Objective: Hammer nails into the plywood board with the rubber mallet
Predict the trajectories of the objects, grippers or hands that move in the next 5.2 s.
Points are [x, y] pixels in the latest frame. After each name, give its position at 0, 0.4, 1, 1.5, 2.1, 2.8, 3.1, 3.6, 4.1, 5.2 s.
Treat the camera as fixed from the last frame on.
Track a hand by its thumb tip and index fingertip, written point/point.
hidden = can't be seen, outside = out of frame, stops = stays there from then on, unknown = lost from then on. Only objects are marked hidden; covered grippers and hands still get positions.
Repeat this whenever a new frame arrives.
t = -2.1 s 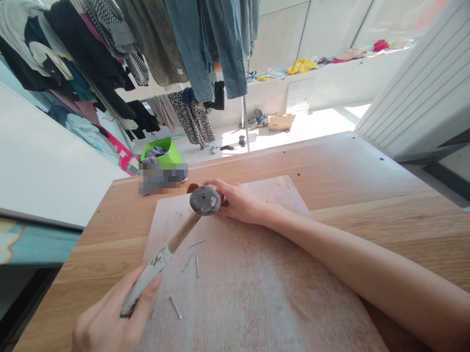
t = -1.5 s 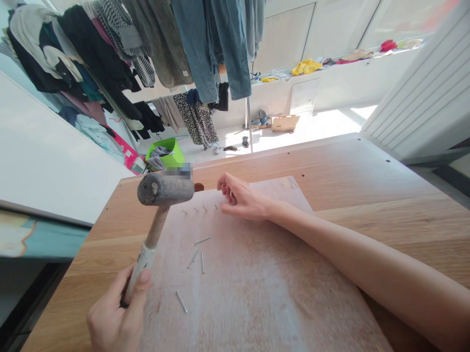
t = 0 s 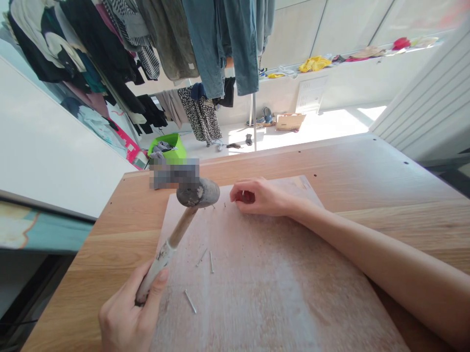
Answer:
rubber mallet: [181, 229] [186, 228] [207, 228] [189, 218] [199, 222] [199, 223] [201, 223] [212, 228] [222, 226] [199, 214]
steel nail: [211, 262] [211, 262] [211, 262] [211, 262] [235, 227] [252, 201] hidden hidden hidden [252, 202]
left hand: [158, 271]/[159, 263] [162, 273]/[161, 263] [184, 266]/[181, 259] [175, 260]/[173, 255] [182, 263]/[177, 258] [181, 262]/[179, 258] [183, 263]/[180, 259] [189, 268]/[187, 262] [199, 263]/[196, 257] [185, 255]/[180, 268]
right hand: [243, 203]/[235, 204] [243, 205]/[229, 197] [243, 209]/[228, 194] [215, 253]/[221, 256] [226, 268]/[227, 274] [259, 202]/[253, 205] [256, 203]/[248, 203] [256, 203]/[249, 199] [255, 202]/[244, 185] [237, 249]/[232, 252]

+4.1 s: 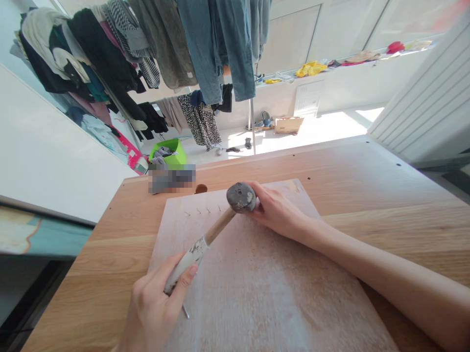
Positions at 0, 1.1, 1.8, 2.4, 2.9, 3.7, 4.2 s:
rubber mallet: [216, 230] [193, 218] [201, 223] [226, 224] [215, 228] [181, 227] [185, 229]
steel nail: [185, 312] [185, 312] [185, 312] [185, 312] [185, 312] [245, 236] [275, 197]
left hand: [191, 267]/[190, 262] [178, 260]/[174, 272] [183, 262]/[182, 261] [203, 257]/[202, 255] [191, 265]/[190, 259] [164, 271]/[166, 270] [165, 270]/[167, 268]
right hand: [248, 206]/[237, 190] [228, 253]/[224, 256] [262, 203]/[251, 205] [269, 207]/[252, 184] [265, 207]/[252, 186] [188, 311]/[194, 322] [276, 192]/[272, 190]

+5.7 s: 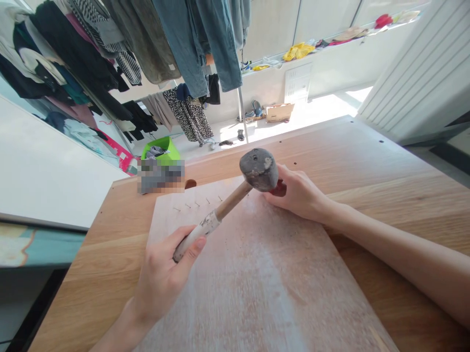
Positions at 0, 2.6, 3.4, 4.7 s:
rubber mallet: [228, 204] [255, 244] stops
plywood board: [241, 259] [280, 253] [245, 243] [245, 243]
left hand: [202, 238]/[202, 239] [207, 291]/[217, 258] [174, 245]/[175, 232] [202, 186]/[205, 189]

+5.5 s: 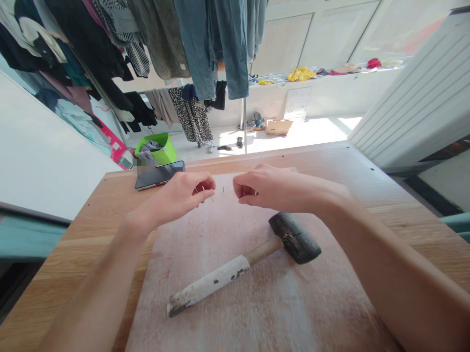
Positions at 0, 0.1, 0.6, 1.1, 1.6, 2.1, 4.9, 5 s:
left hand: [213, 190]/[213, 195] [219, 195]/[218, 200] [229, 199]/[228, 198] [221, 187]/[230, 188] [218, 194]/[221, 199] [217, 215]/[214, 224] [140, 288]/[146, 268] [138, 290]/[144, 269]
right hand: [247, 198]/[246, 203] [243, 202]/[241, 207] [238, 185]/[232, 181] [240, 187]/[237, 197] [235, 197]/[230, 208] [227, 217]/[215, 226] [334, 266]/[321, 247] [334, 265]/[325, 248]

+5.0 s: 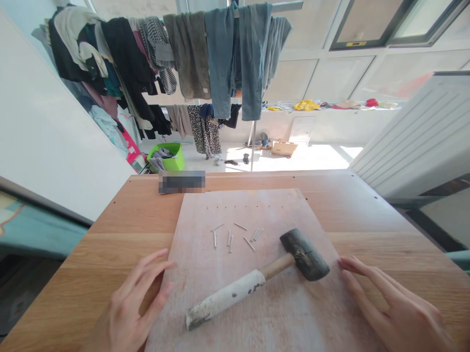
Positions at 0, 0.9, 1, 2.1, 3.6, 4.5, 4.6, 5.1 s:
rubber mallet: [270, 271] [206, 234] [180, 215] [192, 217] [165, 210] [173, 224] [172, 222] [176, 217]
left hand: [165, 285]/[170, 267] [188, 266]/[194, 258] [174, 253]/[182, 249] [185, 243]/[179, 254] [162, 240]/[154, 256] [155, 254]/[156, 248] [154, 253]/[156, 251] [168, 240]/[162, 256]
right hand: [347, 280]/[337, 264] [271, 205]/[266, 207] [270, 218]/[263, 223] [275, 194]/[272, 195] [210, 208]/[205, 207] [209, 208]/[202, 194] [209, 207]/[202, 194] [207, 206]/[208, 190]

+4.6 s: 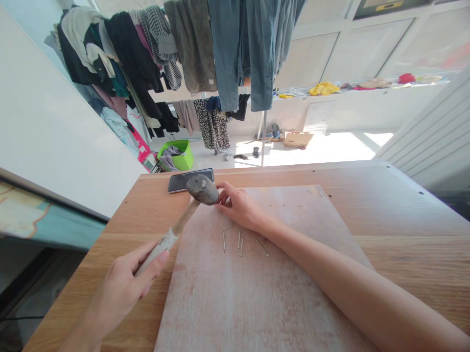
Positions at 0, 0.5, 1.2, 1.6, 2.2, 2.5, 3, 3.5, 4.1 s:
rubber mallet: [182, 221] [186, 216] [191, 214] stops
left hand: [164, 256]/[167, 252] [177, 242]/[173, 258] [183, 240]/[176, 254] [183, 240]/[178, 253] [183, 241]/[177, 254] [183, 241]/[175, 256] [183, 241]/[176, 254] [182, 242]/[175, 256] [181, 243]/[173, 260]
right hand: [219, 206]/[212, 192] [217, 205]/[217, 188] [240, 230]/[231, 234] [239, 227]/[232, 229] [230, 239]/[224, 236] [236, 237]/[221, 236] [236, 235]/[221, 239] [238, 203]/[231, 200] [231, 204]/[225, 195]

